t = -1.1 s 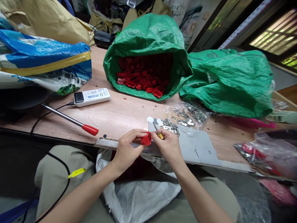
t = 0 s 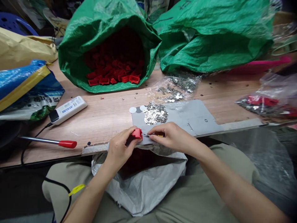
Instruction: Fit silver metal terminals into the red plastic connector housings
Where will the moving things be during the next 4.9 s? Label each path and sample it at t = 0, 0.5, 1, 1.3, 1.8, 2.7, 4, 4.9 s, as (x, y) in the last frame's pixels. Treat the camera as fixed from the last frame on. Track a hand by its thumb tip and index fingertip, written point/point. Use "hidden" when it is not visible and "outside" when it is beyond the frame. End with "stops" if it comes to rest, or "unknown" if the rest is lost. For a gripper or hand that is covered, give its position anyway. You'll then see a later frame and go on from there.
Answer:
red plastic connector housing: (137, 134) (138, 135) (138, 135) (138, 135) (138, 135) (138, 135) (138, 134) (125, 135)
small yellow-handled screwdriver: (155, 136) (155, 137) (155, 136) (155, 136) (145, 136) (154, 136) (153, 135) (152, 149)
left hand: (138, 138)/(138, 128) (139, 138)/(139, 128) (139, 139)/(141, 128) (139, 139)/(140, 128) (139, 139)/(140, 129) (138, 139)/(139, 129) (138, 138)/(140, 128) (120, 130)/(128, 135)
right hand: (151, 136)/(146, 138) (150, 136)/(146, 138) (150, 136)/(146, 139) (150, 136)/(147, 139) (149, 137)/(149, 141) (148, 136)/(148, 139) (149, 136)/(149, 141) (140, 145)/(131, 131)

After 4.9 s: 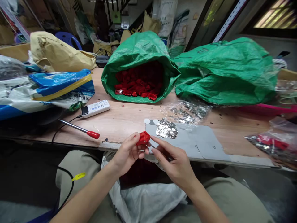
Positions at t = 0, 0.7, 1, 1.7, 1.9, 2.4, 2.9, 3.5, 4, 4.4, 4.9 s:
red plastic connector housing: (143, 138) (135, 136) (134, 135) hidden hidden hidden hidden hidden hidden hidden hidden
red plastic connector housing: (152, 97) (152, 97) (152, 97) (148, 97) (135, 124) (136, 134) (134, 134) (134, 136) (137, 140) (146, 152) (141, 139)
small yellow-handled screwdriver: (165, 155) (153, 150) (154, 123) (154, 95) (146, 123) (175, 114) (156, 123) (144, 129) (149, 135) (158, 136) (168, 136)
left hand: (141, 133)/(144, 139) (133, 132)/(137, 139) (131, 131)/(135, 140) (148, 159)/(150, 153) (137, 137)/(131, 122) (137, 135)/(134, 129) (136, 137)/(132, 129) (136, 139)/(135, 131) (139, 142)/(138, 134) (146, 154)/(149, 146) (145, 144)/(144, 136)
right hand: (154, 150)/(149, 136) (144, 142)/(135, 133) (145, 135)/(140, 131) (151, 101)/(150, 102) (139, 124)/(141, 127) (173, 114)/(173, 117) (146, 122)/(150, 125) (133, 130)/(139, 131) (138, 132)/(148, 142) (145, 144)/(146, 149) (158, 134)/(158, 134)

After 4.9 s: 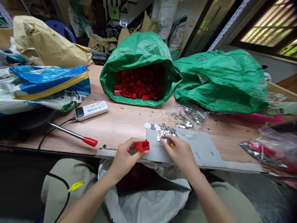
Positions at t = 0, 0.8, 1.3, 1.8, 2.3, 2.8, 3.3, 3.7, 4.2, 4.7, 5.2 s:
red plastic connector housing: (143, 146) (144, 149) (147, 149) (148, 148) (151, 147) (153, 145) (155, 143) (156, 145) (155, 145) (154, 147) (148, 152)
small yellow-handled screwdriver: (170, 144) (160, 143) (158, 144) (159, 146) (160, 152) (157, 151) (156, 151) (156, 150) (155, 151) (157, 149) (165, 150)
right hand: (160, 141)/(160, 141) (152, 144)/(155, 150) (151, 146)/(153, 151) (152, 144)/(151, 143) (158, 151)/(155, 153) (157, 150)/(155, 154) (156, 150)/(157, 155) (156, 149)/(157, 154) (156, 151)/(157, 155) (155, 150)/(157, 154) (158, 151)/(156, 151)

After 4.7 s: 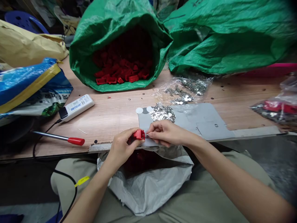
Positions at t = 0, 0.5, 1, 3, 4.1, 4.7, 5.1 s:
red plastic connector housing: (140, 134) (137, 137) (137, 134) (125, 130) (125, 140) (128, 140) (129, 155)
small yellow-handled screwdriver: (150, 134) (158, 133) (154, 135) hidden (149, 147) (156, 134) (159, 128)
left hand: (142, 140)/(142, 133) (141, 140)/(140, 133) (141, 138)/(142, 135) (120, 124)/(132, 127) (121, 132)/(132, 137) (123, 132)/(134, 136) (122, 152)/(133, 156)
right hand: (148, 135)/(151, 138) (151, 136)/(150, 135) (150, 135)/(147, 139) (140, 137)/(138, 125) (136, 142)/(124, 138) (135, 142)/(130, 138) (142, 112)/(145, 109)

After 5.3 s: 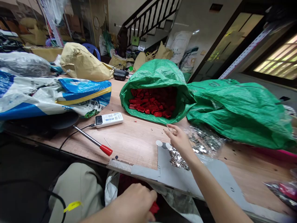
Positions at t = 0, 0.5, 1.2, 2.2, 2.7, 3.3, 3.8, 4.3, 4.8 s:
red plastic connector housing: (158, 115) (158, 114) (163, 162) (147, 160) (150, 160) (152, 164) stops
small yellow-handled screwdriver: (175, 145) (163, 113) (171, 173) (186, 137) (194, 141) hidden hidden hidden hidden
left hand: (157, 222)/(155, 208) (167, 216)/(171, 203) (159, 167)/(159, 156) (145, 149)/(144, 150) (149, 153)/(151, 148) (151, 155)/(152, 154) stops
right hand: (164, 129)/(165, 125) (157, 112)/(159, 115) (169, 163)/(163, 169) (186, 139)/(183, 136) (191, 143)/(191, 145) (203, 134)/(203, 133) (195, 128)/(200, 129) (195, 129)/(198, 130) (197, 139)/(203, 143)

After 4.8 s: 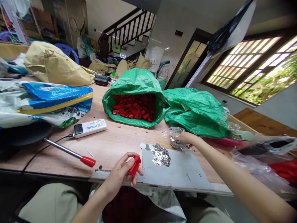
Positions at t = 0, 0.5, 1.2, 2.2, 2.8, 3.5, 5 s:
red plastic connector housing: (135, 166) (133, 161) (133, 161) (135, 164) (135, 163) (136, 165) (139, 170)
small yellow-handled screwdriver: hidden (186, 137) (187, 150) (160, 167) (156, 169) (156, 166) (150, 168)
left hand: (136, 158)/(138, 158) (140, 166)/(139, 151) (140, 165)/(136, 155) (140, 168)/(137, 157) (140, 166)/(137, 156) (141, 169)/(138, 157) (143, 175)/(144, 160)
right hand: (173, 137)/(178, 139) (180, 137)/(179, 139) (179, 148)/(180, 151) (152, 164)/(149, 161) (151, 167)/(148, 165) (150, 163)/(151, 166) (145, 165)/(143, 171)

